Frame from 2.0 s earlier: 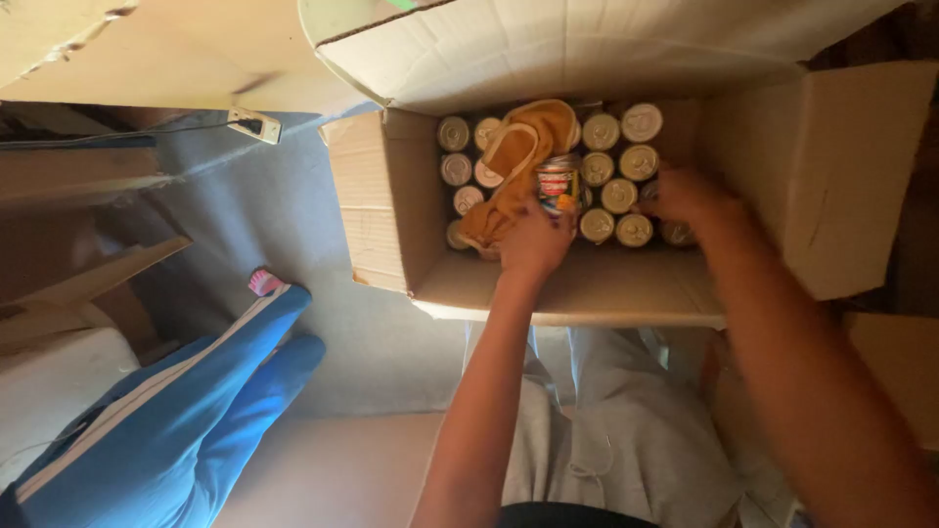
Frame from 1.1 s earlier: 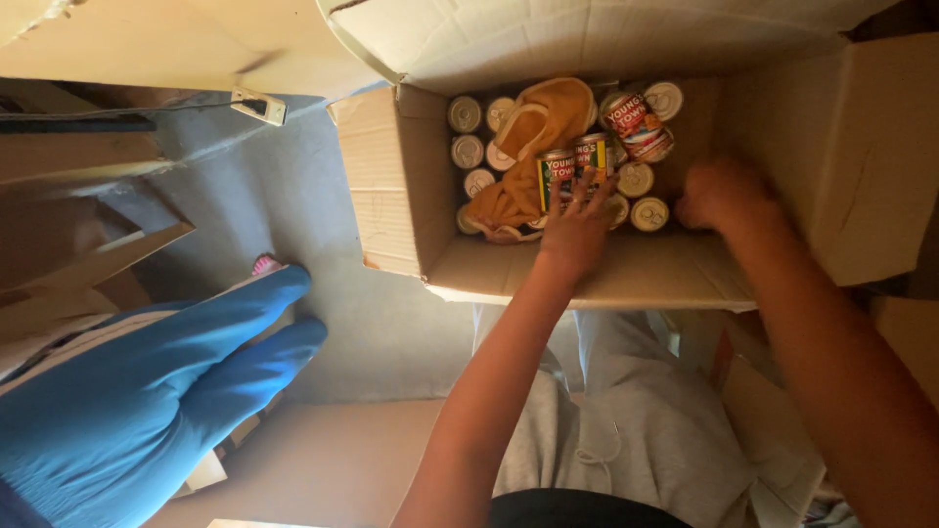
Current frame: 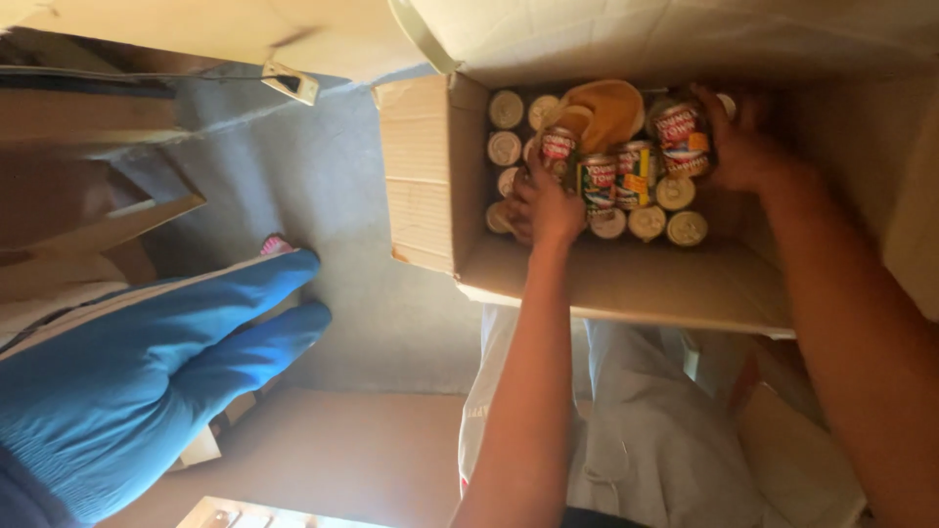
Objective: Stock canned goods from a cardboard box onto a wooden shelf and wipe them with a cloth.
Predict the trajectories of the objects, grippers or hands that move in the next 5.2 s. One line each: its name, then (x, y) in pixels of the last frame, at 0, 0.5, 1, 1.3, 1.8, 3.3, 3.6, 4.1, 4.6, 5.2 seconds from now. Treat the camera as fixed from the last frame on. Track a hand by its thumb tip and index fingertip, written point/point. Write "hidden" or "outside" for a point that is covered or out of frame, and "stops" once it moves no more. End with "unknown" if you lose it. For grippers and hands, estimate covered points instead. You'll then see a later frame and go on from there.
orange cloth: (590, 125) (590, 125) (590, 125) (590, 125) (590, 125) (660, 229) (676, 225) (737, 187) (697, 378) (898, 285)
green Young's Town sardine can: (599, 183) (599, 183) (599, 183) (599, 183) (599, 183) hidden hidden (714, 284) (719, 282) (724, 280)
green Young's Town sardine can: (722, 109) (735, 149) (735, 191) (706, 228) (586, 124) hidden hidden hidden hidden hidden
red Young's Town sardine can: (555, 154) (569, 200) stops
green sardine can: hidden (518, 188) (528, 181) (658, 221) (528, 165) hidden hidden hidden hidden hidden
left hand: (570, 198)/(526, 152) (527, 181)/(507, 164) (547, 167)/(520, 151) (670, 209)/(683, 150) (555, 173)/(513, 143) (635, 199)/(681, 195) (637, 210)/(674, 178) (710, 206)/(712, 180) (676, 223)/(734, 216) (667, 226)/(756, 228)
right hand: (692, 187)/(702, 87) (719, 185)/(725, 151) (735, 226)/(730, 187) (689, 210)/(678, 179) (642, 121)/(635, 90) (710, 177)/(704, 133) (714, 203)/(707, 156) (764, 175)/(807, 124) (667, 366)/(680, 309) outside/(875, 152)

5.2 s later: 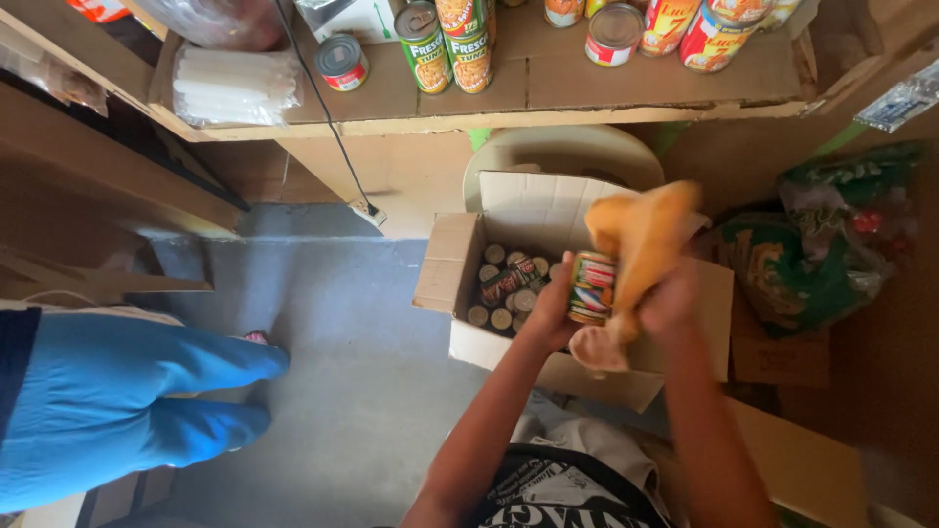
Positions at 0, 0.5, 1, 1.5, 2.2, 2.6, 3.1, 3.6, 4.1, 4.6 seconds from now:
orange cloth: (640, 261) (670, 271) (587, 280) (649, 256) (645, 254) (570, 284) (586, 264) (624, 248) (619, 254) (584, 275)
green Young's Town sardine can: (591, 287) (593, 282) (590, 283) (588, 284) (605, 299) (597, 283) (586, 264) (579, 257) (561, 231) (553, 194)
left hand: (567, 258)/(606, 267) (586, 256)/(611, 263) (581, 261)/(601, 246) (561, 244)/(598, 250) (607, 287)/(604, 254) (592, 293)/(584, 250) (598, 261)/(583, 225) (549, 225)/(581, 223) (530, 199)/(574, 201) (517, 153)/(566, 154)
right hand: (647, 232)/(635, 221) (598, 265)/(602, 250) (587, 305)/(607, 271) (634, 279)/(641, 251) (685, 208)/(651, 210) (579, 294)/(574, 264) (631, 257)/(593, 244) (656, 240)/(629, 225) (625, 255)/(632, 237) (591, 288)/(591, 278)

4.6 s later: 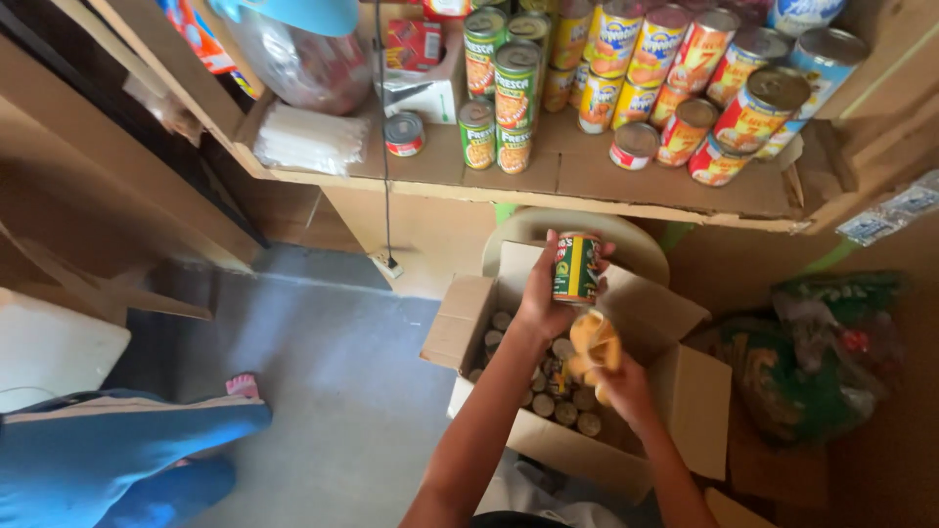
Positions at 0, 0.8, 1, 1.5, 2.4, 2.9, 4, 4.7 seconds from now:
orange cloth: (596, 346) (537, 363) (537, 363) (537, 363) (537, 363) (537, 363) (583, 346) (588, 295)
green Young's Town sardine can: (575, 268) (844, 87) outside outside hidden hidden hidden hidden
left hand: (547, 231)/(592, 236) outside outside outside (559, 316)/(582, 298) (503, 383)/(519, 382) (534, 367)/(533, 351) (541, 344)/(531, 316)
right hand: (602, 359)/(602, 350) (747, 167)/outside unknown

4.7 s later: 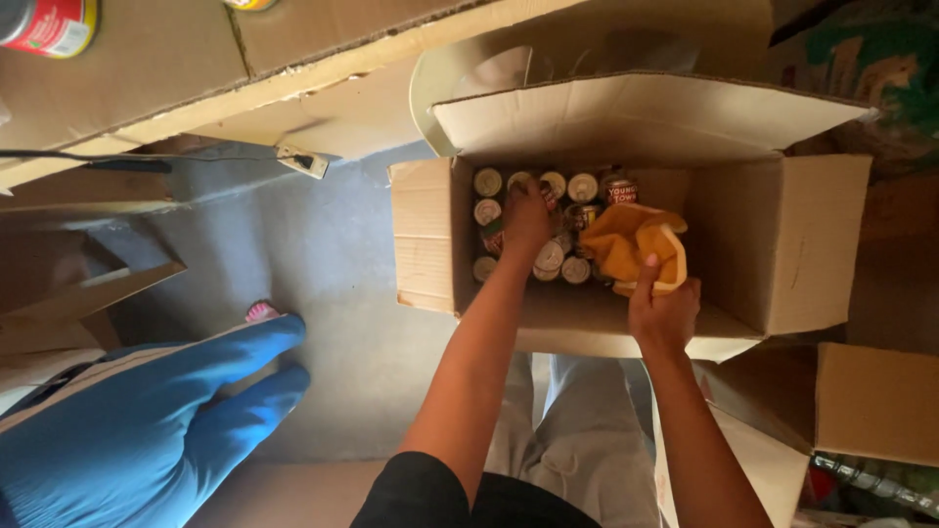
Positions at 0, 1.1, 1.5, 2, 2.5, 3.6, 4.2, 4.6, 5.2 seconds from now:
orange cloth: (637, 246) hidden hidden outside hidden hidden hidden hidden hidden
green Young's Town sardine can: (540, 198) (521, 298) (517, 337) (473, 303) (494, 358) (484, 381) (509, 376) (517, 394) (535, 380)
left hand: (556, 214)/(532, 179) (493, 243)/(549, 250) (499, 277)/(535, 254) (422, 255)/(485, 258) (495, 321)/(517, 282) (468, 320)/(491, 319) (465, 316)/(527, 301) (509, 329)/(563, 313) (523, 316)/(568, 285)
right hand: (649, 257)/(663, 265) (600, 338)/(623, 285) (530, 341)/(561, 263) (635, 327)/(612, 321) (598, 379)/(611, 378) (504, 428)/(514, 421) (566, 377)/(573, 371) (545, 445)/(546, 423) (567, 377)/(584, 355)

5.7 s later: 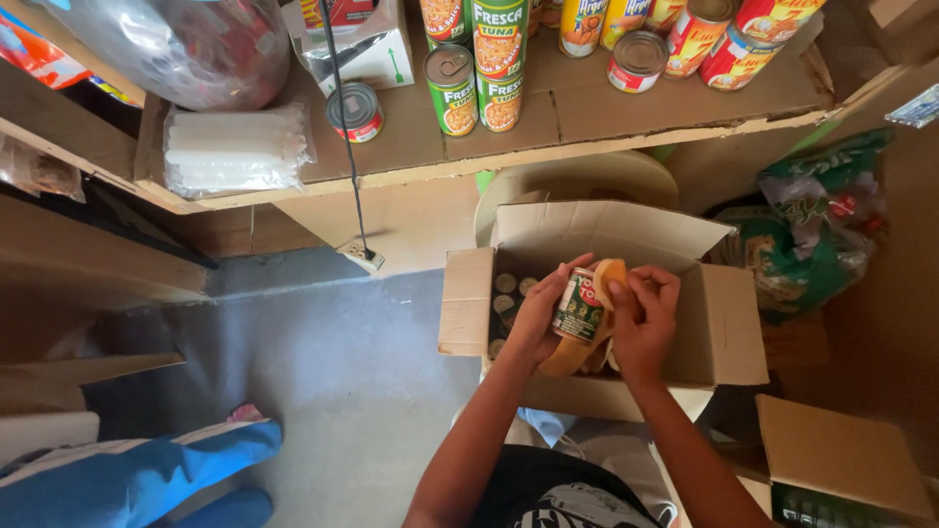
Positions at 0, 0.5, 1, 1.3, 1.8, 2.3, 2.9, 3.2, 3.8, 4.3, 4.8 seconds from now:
orange cloth: (593, 323) (599, 309) (590, 314) (579, 332) (575, 334) (636, 308) (603, 340) (599, 336) (597, 341) (590, 343) (577, 349)
green Young's Town sardine can: (580, 305) (582, 299) (570, 295) (556, 296) (559, 297) (575, 293) (584, 297) (578, 294) (576, 298) stops
left hand: (562, 265)/(591, 256) (558, 262)/(592, 267) (553, 260)/(578, 267) (535, 267)/(570, 277) (539, 267)/(572, 276) (587, 313)/(584, 272) (598, 321)/(599, 279) (596, 317)/(594, 277) (595, 317)/(592, 279) (585, 323)/(589, 281) (587, 321)/(586, 282)
right hand: (617, 284)/(622, 279) (612, 279)/(620, 269) (598, 306)/(602, 296) (592, 314)/(588, 298) (587, 326)/(573, 311) (639, 297)/(640, 282) (604, 329)/(589, 316) (602, 326)/(585, 309) (618, 320)/(607, 305) (601, 305)/(591, 290) (593, 324)/(581, 311)

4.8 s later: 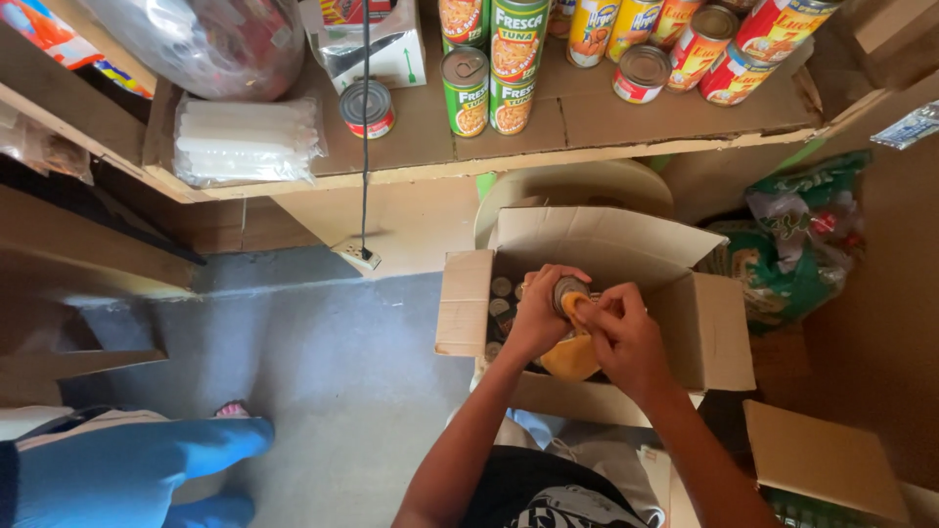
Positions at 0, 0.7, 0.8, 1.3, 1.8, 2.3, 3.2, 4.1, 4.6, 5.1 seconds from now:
orange cloth: (575, 345) (581, 338) (589, 335) (676, 325) outside outside outside outside outside outside
green Young's Town sardine can: (569, 295) (563, 287) (548, 270) (663, 167) hidden hidden hidden hidden hidden hidden
left hand: (585, 318)/(584, 280) (585, 317)/(569, 261) (575, 292)/(542, 242) (661, 137)/(673, 112) unknown
right hand: (591, 321)/(580, 308) (589, 318)/(581, 305) (616, 304)/(612, 298) (657, 211)/(678, 155) unknown

